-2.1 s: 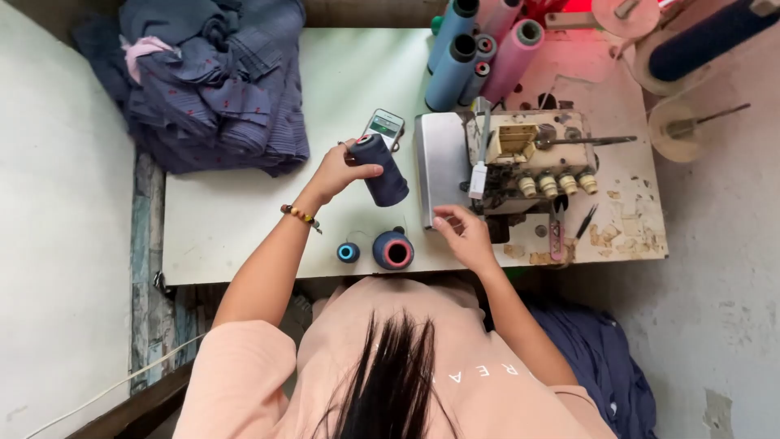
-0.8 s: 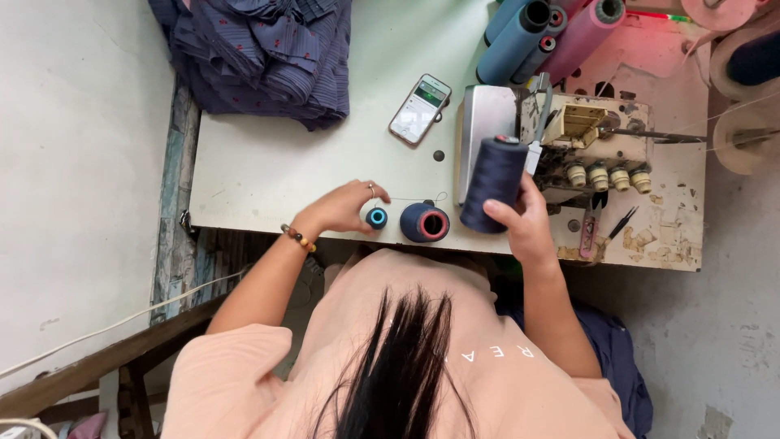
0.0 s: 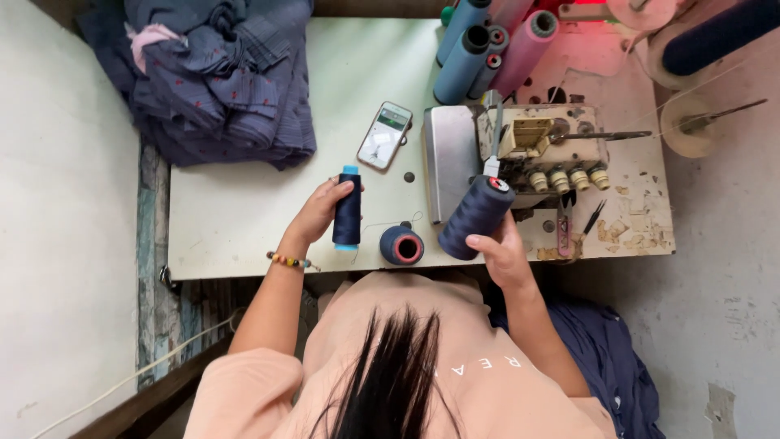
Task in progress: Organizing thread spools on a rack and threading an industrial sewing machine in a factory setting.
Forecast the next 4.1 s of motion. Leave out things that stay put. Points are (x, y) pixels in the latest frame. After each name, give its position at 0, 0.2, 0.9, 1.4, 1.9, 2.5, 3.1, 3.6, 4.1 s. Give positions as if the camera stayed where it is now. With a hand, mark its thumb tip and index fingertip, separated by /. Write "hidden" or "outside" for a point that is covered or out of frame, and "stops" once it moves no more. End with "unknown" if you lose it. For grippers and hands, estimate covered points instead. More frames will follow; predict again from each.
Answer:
dark navy thread cone with red and white top: (475, 218) (451, 205) (411, 63) stops
slim navy spool with turquoise core: (347, 210) (340, 216) (298, 285) (307, 250) (361, 194) stops
large navy thread cone with pink core: (401, 245) (401, 245) (401, 245) (401, 245) (517, 269) outside outside outside outside
left hand: (352, 184)/(361, 184) (339, 191)/(346, 189) (280, 264)/(289, 259) (296, 225)/(301, 223) (372, 200)/(359, 182) outside outside outside outside
right hand: (470, 236)/(486, 196) (429, 231)/(461, 183) (394, 74)/(428, 48) (380, 247)/(366, 196) (524, 300)/(549, 279) outside outside outside (736, 188)/(722, 194)

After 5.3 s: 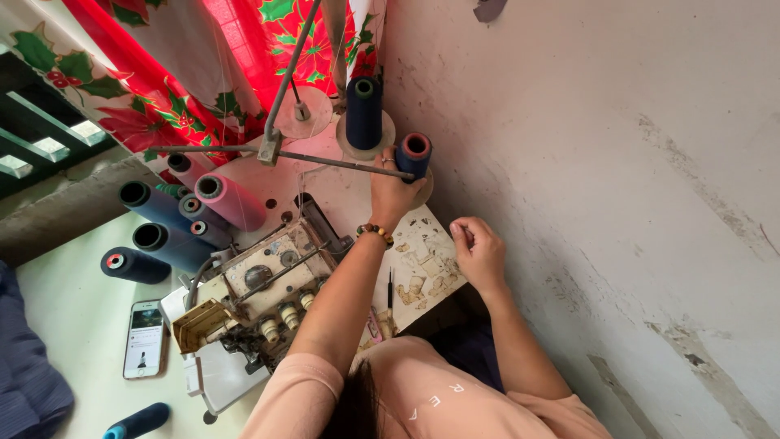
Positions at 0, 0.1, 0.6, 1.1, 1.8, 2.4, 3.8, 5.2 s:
large navy thread cone with pink core: (413, 159) (413, 159) (406, 182) stops
left hand: (424, 181)/(397, 148) (425, 181)/(397, 148) (496, 278)/(492, 240) (373, 222)/(334, 192) (442, 52)/(433, 16) (506, 8)/(501, 86) outside (497, 153)/(509, 132)
right hand: (453, 224)/(454, 227) (452, 225)/(453, 227) (455, 158)/(456, 159) (389, 177)/(393, 173) (462, 98)/(461, 89) (504, 46)/(491, 48) outside (418, 223)/(420, 234)

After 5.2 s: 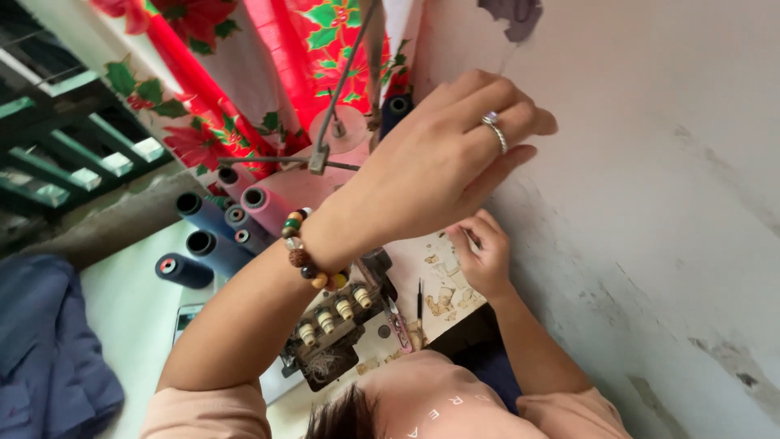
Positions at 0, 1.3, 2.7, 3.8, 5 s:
left hand: (533, 148)/(544, 129) (527, 242)/(503, 240) (503, 185)/(492, 179) (456, 176)/(459, 164) (438, 392)/(478, 391)
right hand: (451, 226)/(452, 237) (510, 257)/(502, 260) (535, 204)/(528, 214) (500, 187)/(499, 188) (484, 176)/(470, 191)

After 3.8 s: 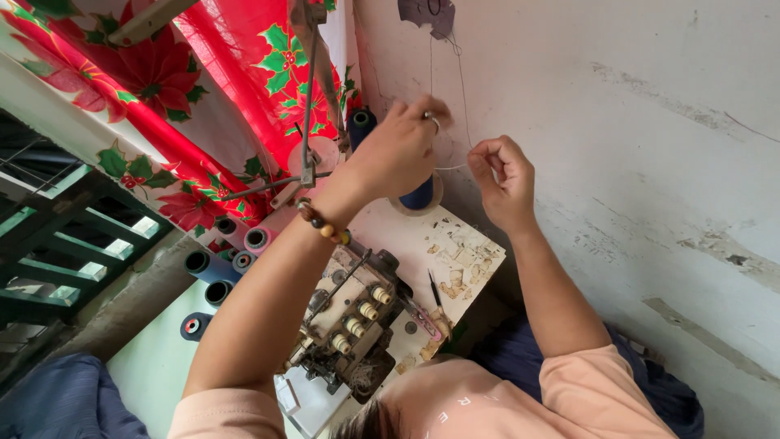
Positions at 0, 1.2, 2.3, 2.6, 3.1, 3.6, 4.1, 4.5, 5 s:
slim navy spool with turquoise core: hidden hidden outside outside outside (379, 434) (371, 195) (304, 111) (313, 144)
left hand: (432, 155)/(431, 146) (477, 344)/(511, 332) outside outside outside outside/(369, 414) (227, 264)/(220, 250) (260, 118)/(240, 100) (262, 57)/(278, 81)
right hand: (471, 153)/(471, 155) (456, 154)/(449, 172) outside outside outside (369, 435)/(372, 414) (362, 189)/(375, 179) (294, 112)/(312, 88) (303, 149)/(311, 131)

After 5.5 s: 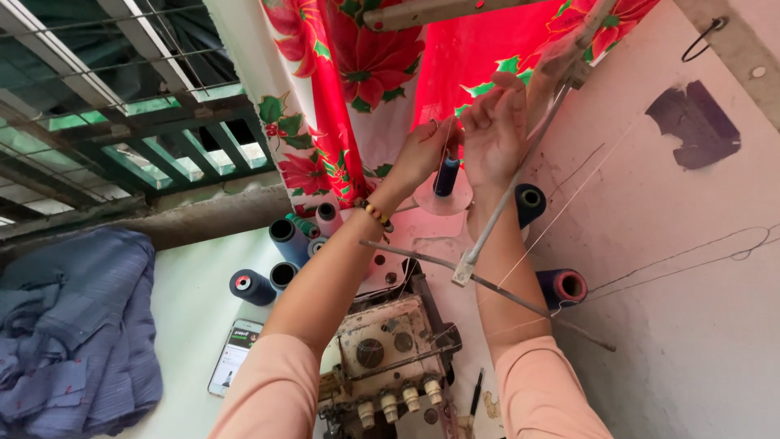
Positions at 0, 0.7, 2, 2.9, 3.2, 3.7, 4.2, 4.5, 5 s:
left hand: (458, 116)/(459, 150) (428, 97)/(429, 128) (406, 163)/(406, 163) (390, 185)/(424, 163) (384, 139)/(378, 136) (408, 175)/(407, 172) (318, 189)/(315, 182) (263, 223)/(272, 208) (280, 233)/(290, 220)
right hand: (510, 89)/(498, 77) (445, 174)/(441, 175) (406, 181)/(410, 177) (435, 153)/(435, 151) (440, 151)/(439, 155) (439, 145)/(441, 152) (426, 167)/(473, 137) (356, 255)/(358, 235) (337, 263)/(332, 222)

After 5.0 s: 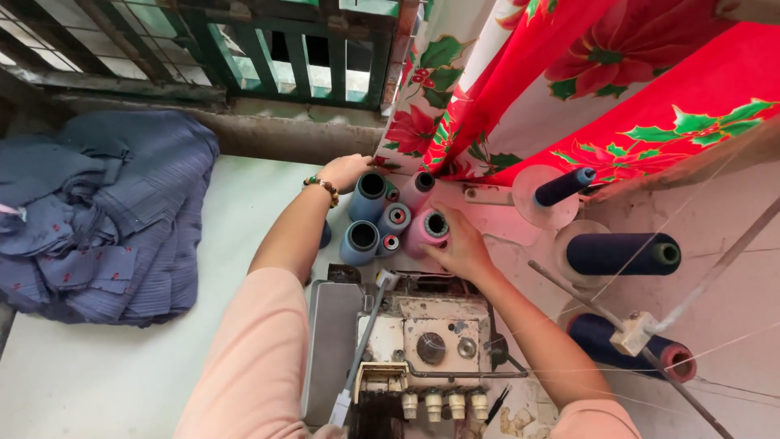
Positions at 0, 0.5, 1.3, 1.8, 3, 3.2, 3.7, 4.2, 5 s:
small green thread spool: (390, 193) (351, 188) (341, 206) (343, 221) hidden hidden (340, 248) (340, 248) hidden
left hand: (356, 184)/(371, 174) (346, 208)/(356, 189) (336, 218)/(351, 187) (344, 236)/(346, 191) outside outside (389, 295)/(385, 296) (419, 323)/(410, 303) (421, 296)/(418, 289)
right hand: (422, 247)/(435, 203) (418, 263)/(426, 219) (465, 300)/(485, 245) (547, 395)/(590, 374) outside outside unknown

